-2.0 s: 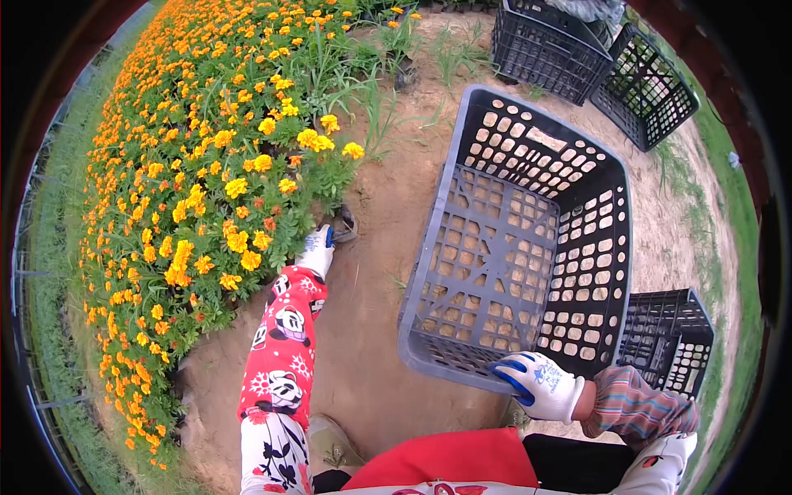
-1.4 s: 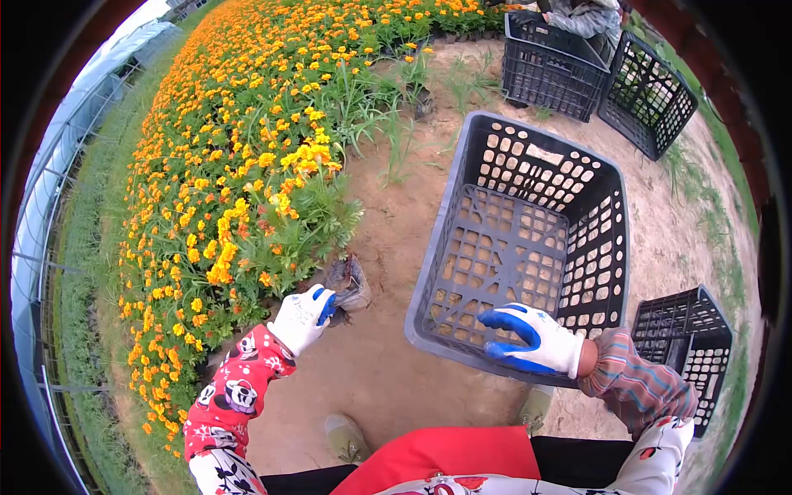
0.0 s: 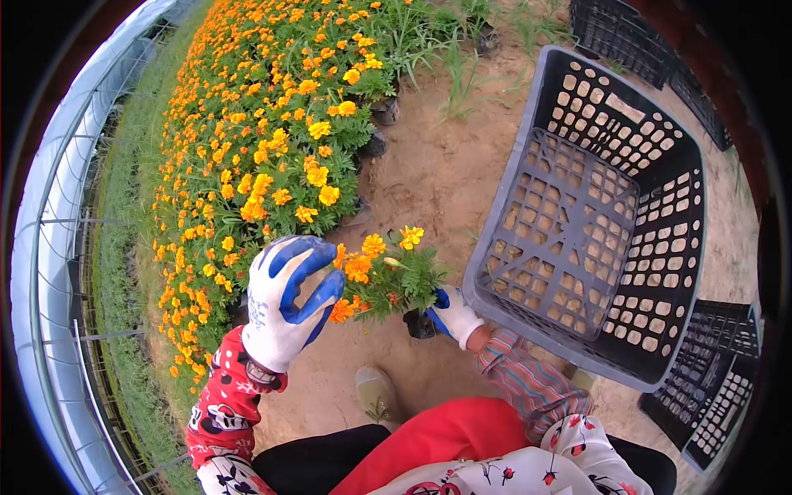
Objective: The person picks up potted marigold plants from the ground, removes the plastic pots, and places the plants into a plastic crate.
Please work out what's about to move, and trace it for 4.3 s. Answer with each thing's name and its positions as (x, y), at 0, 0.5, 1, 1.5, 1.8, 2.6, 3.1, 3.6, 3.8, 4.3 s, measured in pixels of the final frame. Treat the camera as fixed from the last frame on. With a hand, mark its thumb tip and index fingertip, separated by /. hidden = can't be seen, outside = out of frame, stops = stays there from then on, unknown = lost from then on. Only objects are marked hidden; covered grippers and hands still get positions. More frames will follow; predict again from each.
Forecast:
potted marigold with several orange blooms: (402, 282) (406, 304) (422, 288) (411, 301) (405, 303) (410, 310) (400, 298) (410, 299) (415, 286) (418, 300)
left hand: (337, 282)/(330, 255) (390, 303)/(382, 281) (276, 288)/(257, 280) (364, 313)/(369, 277) (359, 312)/(369, 284) (357, 330)/(388, 307) (316, 280)/(319, 258) (373, 311)/(376, 296) (294, 288)/(291, 276) (374, 320)/(360, 293)
right hand: (421, 299)/(421, 296) (426, 327)/(425, 315) (446, 315)/(444, 318) (428, 330)/(423, 337) (422, 333)/(418, 337) (425, 333)/(426, 337) (439, 322)/(436, 308) (438, 323)/(437, 305) (455, 314)/(456, 299) (438, 332)/(449, 326)

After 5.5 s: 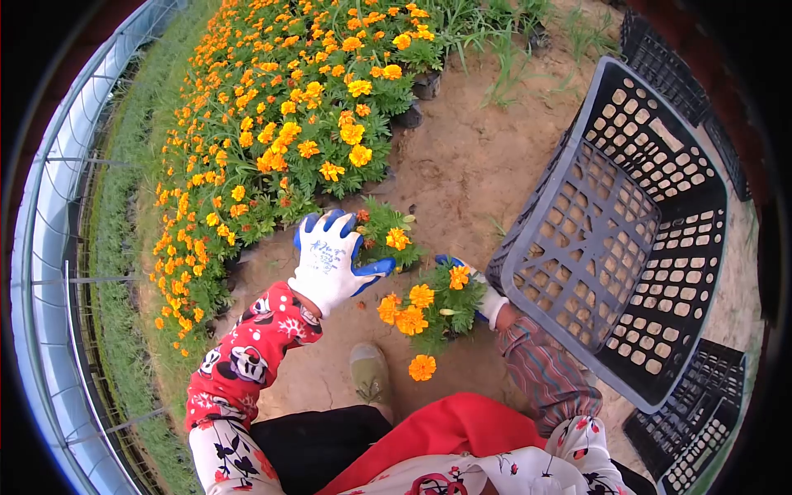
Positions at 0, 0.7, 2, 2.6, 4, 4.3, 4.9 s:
potted marigold with several orange blooms: (436, 309) (415, 308) (401, 333) (408, 332) (679, 181) (561, 295) (570, 296)
potted marigold with few orange blooms: (387, 238) (390, 238) (417, 274) (425, 276) (650, 176) (572, 273) (575, 274)
left hand: (381, 266)/(359, 241) (363, 248)/(355, 238) (372, 293)/(389, 274) (383, 308)/(398, 284) (344, 259)/(345, 254) (334, 289)/(336, 279) (370, 207)/(335, 201)
right hand: (456, 277)/(445, 264) (411, 271)/(411, 244) (428, 297)/(425, 281) (426, 319)/(424, 292) (640, 229)/(635, 222) (589, 315)/(596, 309) (593, 297)/(605, 272)

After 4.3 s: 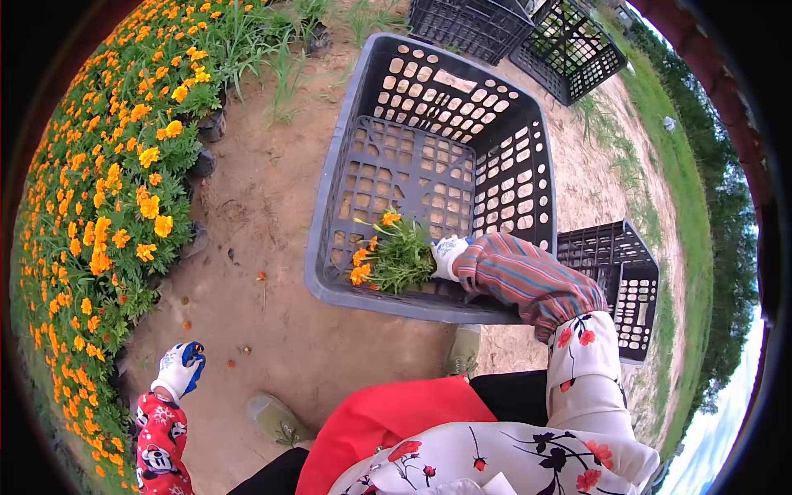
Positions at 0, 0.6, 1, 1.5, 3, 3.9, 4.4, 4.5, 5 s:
bunch of yellow and orange potted marigolds: (161, 230) (161, 230) (150, 223) (145, 260) (267, 292) (253, 302) (252, 314) (251, 315) (254, 327)
left hand: (200, 361)/(197, 351) (192, 270)/(165, 277) (169, 226)/(164, 220) (171, 270)/(164, 259) (252, 332)/(239, 294) (183, 307)/(183, 297) (233, 337)/(220, 308) (235, 337)/(226, 319) (194, 323)/(191, 288)
right hand: (438, 269)/(444, 261) (427, 254)/(430, 227) (380, 243)/(357, 208) (258, 334)/(255, 285) (290, 325)/(282, 308) (298, 325)/(293, 314) (294, 327)/(289, 319) (290, 327)/(285, 320) (275, 315)/(267, 311)

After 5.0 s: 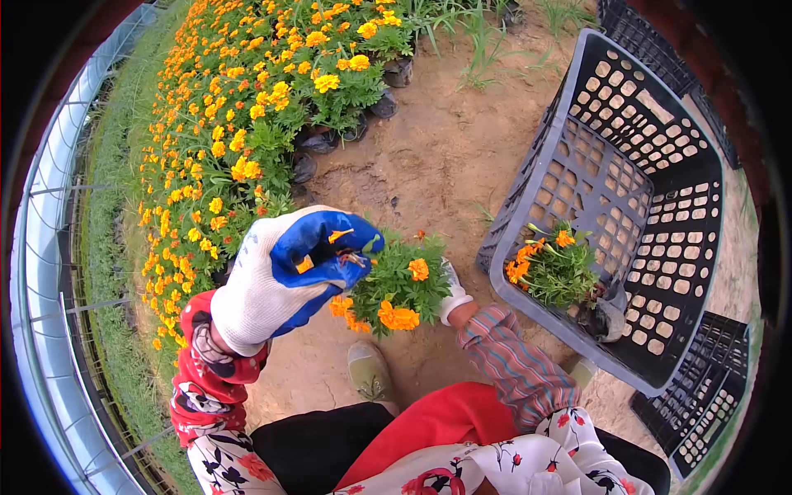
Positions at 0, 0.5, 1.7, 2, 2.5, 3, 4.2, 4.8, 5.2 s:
bunch of yellow and orange potted marigolds: (394, 282) (395, 286) (427, 258) (428, 267) (440, 255) (450, 253) (451, 175) (442, 168) (622, 87)
left hand: (355, 271)/(365, 233) (409, 299)/(397, 293) (402, 284)/(400, 276) (403, 303)/(404, 286) (338, 268)/(335, 257) (320, 260)/(315, 248) (334, 252)/(339, 227) (342, 281)/(336, 265) (360, 286)/(356, 257)
right hand: (417, 276)/(411, 270) (420, 280)/(416, 267) (457, 291)/(455, 280) (444, 282)/(441, 271) (458, 270)/(457, 257) (469, 266)/(467, 250) (402, 228)/(378, 214) (383, 240)/(369, 192) (598, 250)/(566, 162)

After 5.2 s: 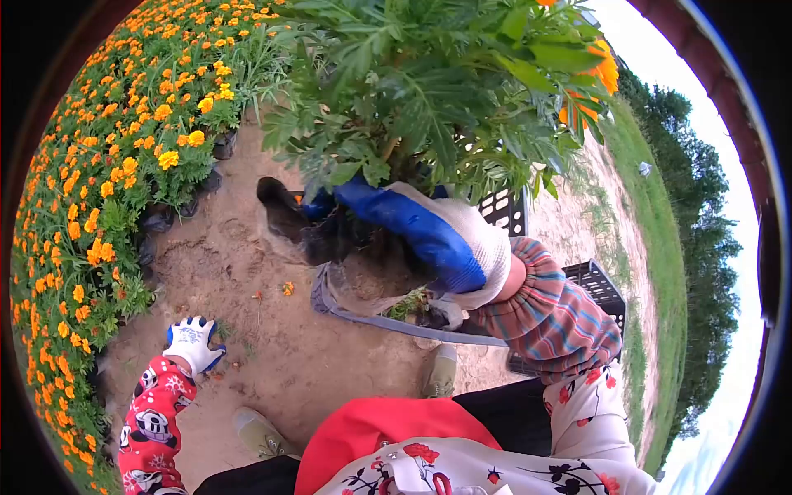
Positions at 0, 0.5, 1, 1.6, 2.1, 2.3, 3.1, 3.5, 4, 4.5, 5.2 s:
bunch of yellow and orange potted marigolds: (402, 136) (402, 247) (417, 249) (403, 249) stops
small potted marigold with orange buds: (130, 295) (130, 295) (138, 289) (173, 295) (195, 326) (209, 331) (181, 327) (219, 323) (251, 261) (248, 280) (248, 280)
small potted marigold with yellow blooms: hidden (100, 314) (100, 314) (100, 314) (100, 314) (100, 314) (100, 314) (100, 314) (98, 314) (139, 310) (195, 347)
left hand: (222, 351)/(210, 327) (196, 383)/(182, 363) (156, 297)/(148, 293) (205, 312)/(204, 304) (173, 357)/(148, 335) (191, 341)/(181, 324) (151, 324)/(146, 326) (162, 341)/(146, 303) (126, 312)/(122, 318) (170, 329)/(170, 315) (178, 328)/(172, 292)
right hand: (383, 244)/(349, 200) (435, 265)/(439, 242) (444, 266)/(446, 242) (215, 344)/(204, 285) (232, 356)/(229, 343) (236, 353)/(231, 340) (226, 343)/(221, 329) (255, 343)/(245, 327) (254, 296)/(261, 272) (233, 347)/(229, 316) (246, 358)/(236, 349)

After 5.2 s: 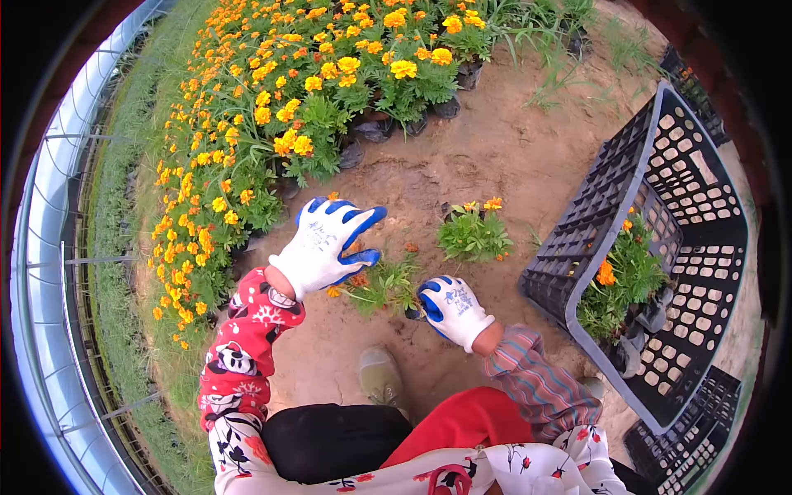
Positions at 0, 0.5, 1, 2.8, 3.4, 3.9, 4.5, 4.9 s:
small potted marigold with orange buds: (473, 233) (473, 233) (473, 233) (466, 218) (706, 172) (649, 222) (652, 259) (652, 264)
small potted marigold with yellow blooms: (384, 285) (379, 275) (400, 283) (476, 262) (751, 230) (666, 235) (663, 266) (662, 255)
left hand: (371, 257)/(380, 216) (348, 262)/(348, 260) (376, 278)/(377, 266) (444, 249)/(440, 229) (394, 221)/(399, 210) (374, 284)/(377, 274) (346, 236)/(336, 227) (348, 140)/(320, 131)
right hand: (428, 310)/(422, 297) (420, 304)/(422, 296) (439, 314)/(443, 306) (445, 263)/(446, 243) (682, 214)/(672, 199) (657, 250)/(664, 243) (661, 272)/(662, 266) (666, 270)/(681, 249)

